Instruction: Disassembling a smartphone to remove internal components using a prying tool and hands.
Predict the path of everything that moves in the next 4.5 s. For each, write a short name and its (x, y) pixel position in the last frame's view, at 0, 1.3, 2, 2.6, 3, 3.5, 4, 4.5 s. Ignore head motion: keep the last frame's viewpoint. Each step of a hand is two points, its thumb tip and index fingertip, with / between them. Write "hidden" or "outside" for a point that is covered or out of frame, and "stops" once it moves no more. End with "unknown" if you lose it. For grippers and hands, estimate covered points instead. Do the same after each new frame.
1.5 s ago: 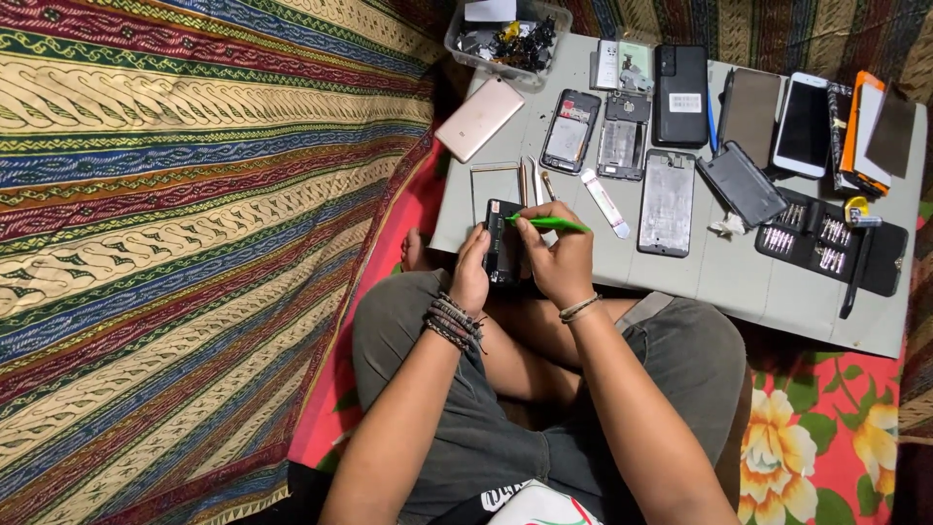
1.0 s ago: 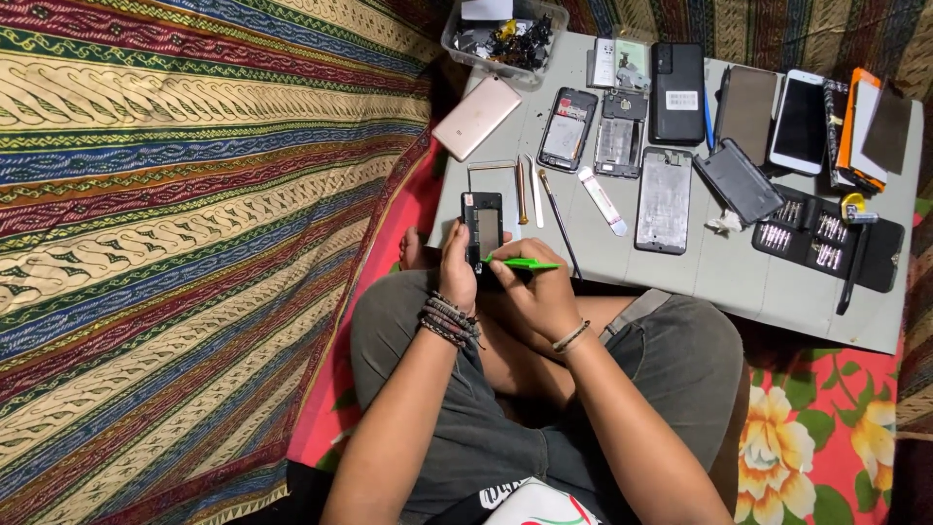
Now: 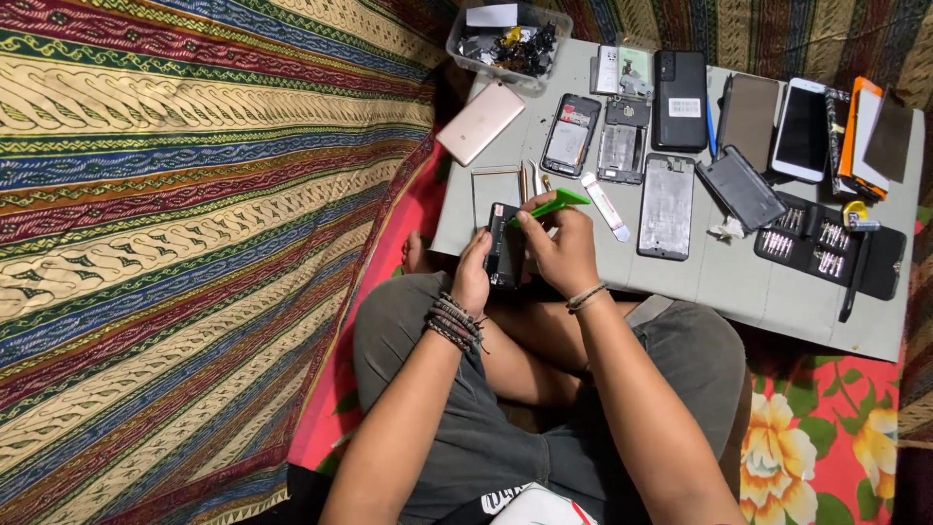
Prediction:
black phone with open back: (504, 244) (485, 235) (481, 230) (478, 231) (478, 232) (490, 237) (498, 241) (482, 234)
green plastic pry tool: (548, 207) (524, 251) (525, 268) (521, 268) (525, 278) (530, 265) (538, 232) (521, 269)
left hand: (494, 231)/(493, 218) (466, 220)/(459, 215) (468, 218)/(467, 208) (457, 226)/(455, 215) (455, 223)/(471, 214) (465, 236)/(472, 219) (475, 235)/(475, 222) (464, 229)/(461, 217)
right hand: (522, 216)/(521, 214) (501, 238)/(497, 230) (500, 255)/(494, 249) (497, 255)/(492, 249) (497, 270)/(492, 264) (508, 268)/(503, 263) (512, 226)/(506, 220) (494, 261)/(486, 255)

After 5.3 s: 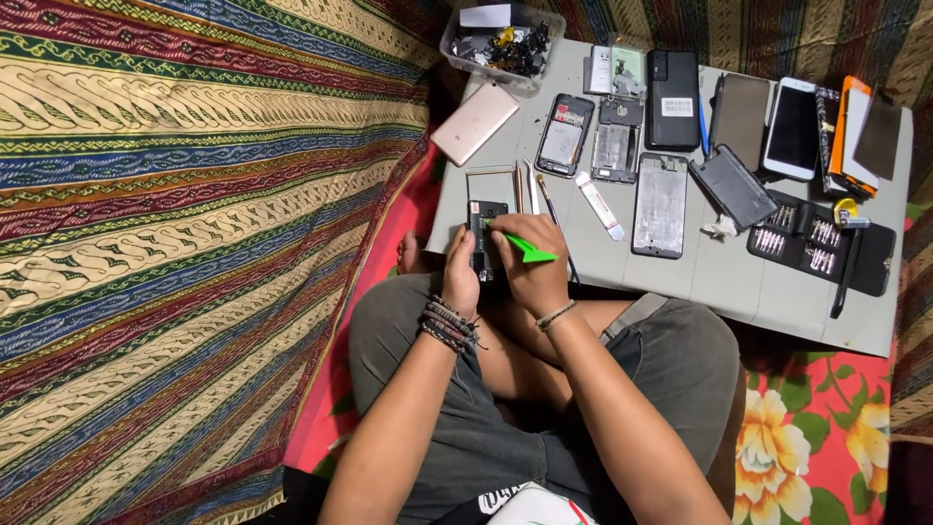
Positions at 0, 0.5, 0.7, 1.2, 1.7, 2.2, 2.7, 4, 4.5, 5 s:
black phone with open back: (487, 241) (477, 236) (477, 234) (484, 239) (485, 235) (486, 239) (495, 245) (624, 221) (724, 236) (737, 230)
green plastic pry tool: (520, 245) (514, 288) (512, 285) (517, 249) (597, 216) (585, 230) (584, 230) (593, 226) stops
left hand: (465, 238)/(465, 227) (450, 228)/(465, 215) (461, 222)/(457, 213) (466, 240)/(464, 225) (488, 240)/(482, 223) (469, 231)/(482, 227) (488, 242)/(491, 232) (562, 250)/(565, 233) (624, 269)/(650, 226) (628, 268)/(657, 231)
right hand: (496, 232)/(488, 225) (487, 274)/(479, 268) (487, 271)/(478, 267) (491, 234)/(485, 228) (588, 230)/(584, 227) (591, 244)/(594, 233) (583, 246)/(592, 226) (635, 238)/(636, 236) (747, 248)/(748, 244) (756, 251)/(748, 246)

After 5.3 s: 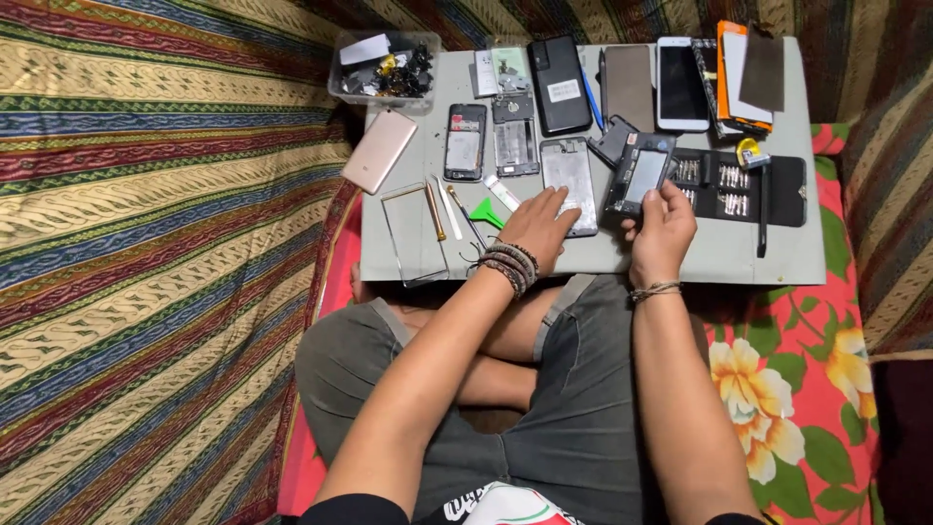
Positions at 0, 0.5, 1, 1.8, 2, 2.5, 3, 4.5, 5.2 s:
black phone with open back: (641, 176) (656, 84) (648, 90) stops
left hand: (558, 247)/(576, 208) (553, 246)/(572, 211) (551, 247)/(570, 210) (562, 239)/(572, 195) (507, 237)/(509, 206) (426, 249)/(419, 231) (412, 245)/(405, 242) (453, 232)/(437, 197) (475, 160)/(450, 136)
right hand: (656, 193)/(659, 183) (672, 93)/(677, 80) (662, 102)/(677, 90) (624, 130)/(633, 110) (595, 176)/(600, 160) (552, 208)/(551, 195) (519, 228)/(517, 219) (507, 236)/(508, 232) (516, 230)/(514, 225)

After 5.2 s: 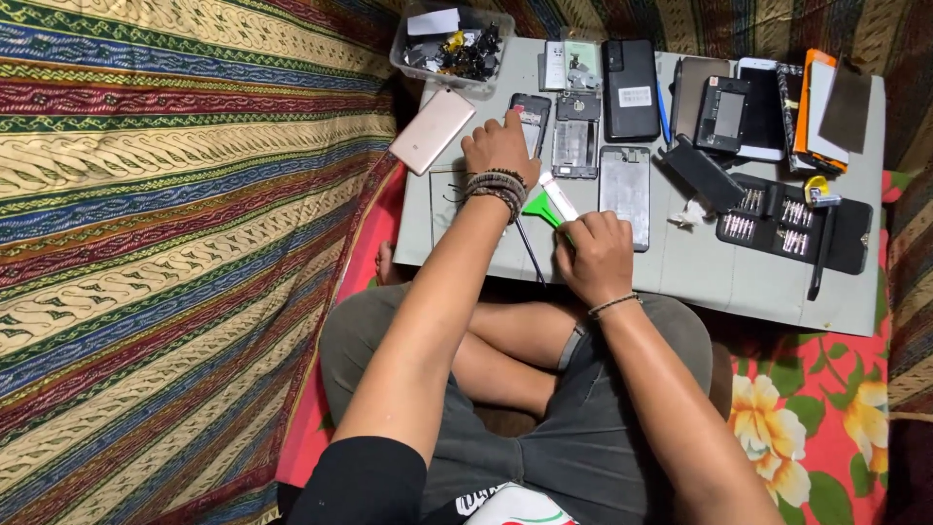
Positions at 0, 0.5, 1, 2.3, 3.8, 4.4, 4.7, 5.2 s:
opened phone with red label: (526, 128) (528, 113) (516, 126) (508, 141) (518, 129) stops
left hand: (531, 157)/(510, 128) (521, 137)/(513, 130) (520, 154)/(513, 144) (512, 154)/(504, 144) (569, 175)/(563, 150) (569, 159)/(562, 155) (568, 158)/(554, 151) (547, 154)/(544, 146)

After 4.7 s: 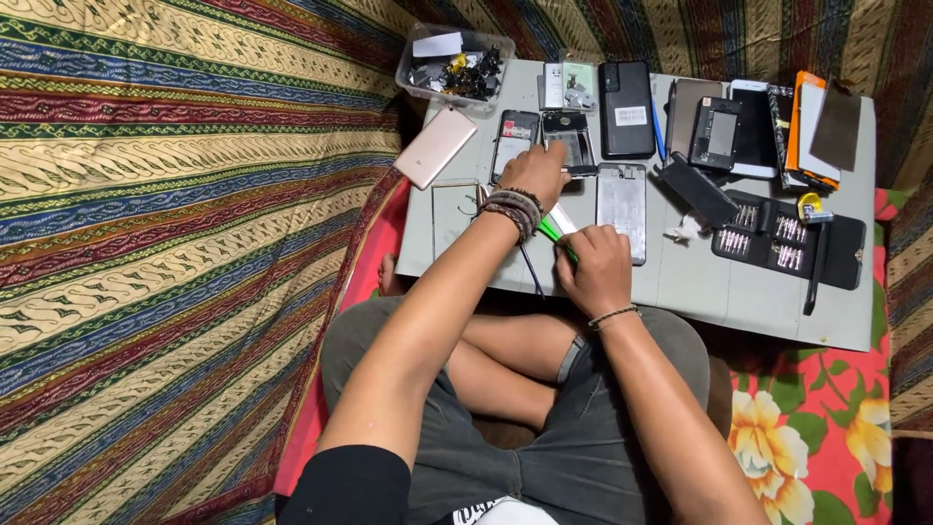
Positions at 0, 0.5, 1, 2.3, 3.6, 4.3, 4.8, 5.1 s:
grey phone chassis with empty battery bay: (569, 144) (565, 143) (509, 163) (401, 205) (426, 207) (447, 213) stops
clear screen glass with thin frame: (455, 220) (455, 220) hidden (440, 224) (465, 230) (551, 178) (555, 169) (559, 168)
left hand: (564, 173)/(550, 165) (543, 168)/(540, 161) (491, 202)/(481, 187) (403, 240)/(390, 225) (423, 242)/(411, 226) (445, 250)/(429, 224) (456, 255)/(430, 221) (458, 255)/(433, 220)
right hand: (564, 248)/(564, 243) (563, 247)/(565, 243) (561, 247)/(562, 242) (438, 275)/(436, 241) (498, 254)/(479, 236) (555, 216)/(545, 181) stops

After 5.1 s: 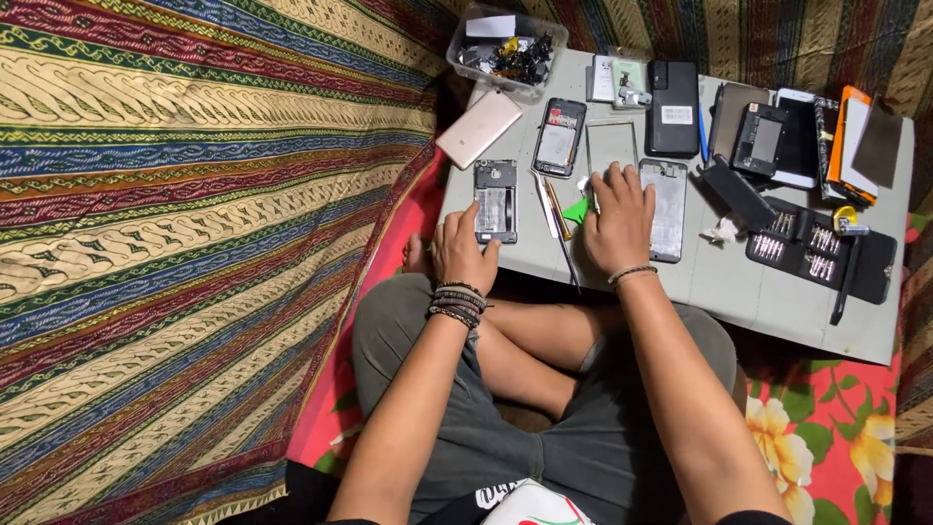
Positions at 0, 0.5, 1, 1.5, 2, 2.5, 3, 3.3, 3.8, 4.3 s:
gold precision screwdriver: (558, 210) (558, 210) (558, 210) (561, 202) (583, 228) (560, 247) (560, 254) (564, 257) (580, 255) (594, 243)
left hand: (497, 243)/(476, 206) (492, 239)/(474, 205) (486, 240)/(473, 204) (490, 241)/(481, 209) (490, 243)/(485, 221) (521, 238)/(522, 212) (540, 250)/(537, 245) (538, 250)/(537, 247) (523, 241)/(525, 242) (520, 239)/(521, 238)
right hand: (592, 215)/(594, 177) (557, 221)/(570, 218) (552, 222)/(566, 226) (561, 219)/(575, 226) (594, 245)/(590, 245) (589, 250)/(575, 255) (562, 262)/(566, 259) (567, 258)/(571, 262) (583, 254)/(585, 265) (591, 256)/(590, 251)

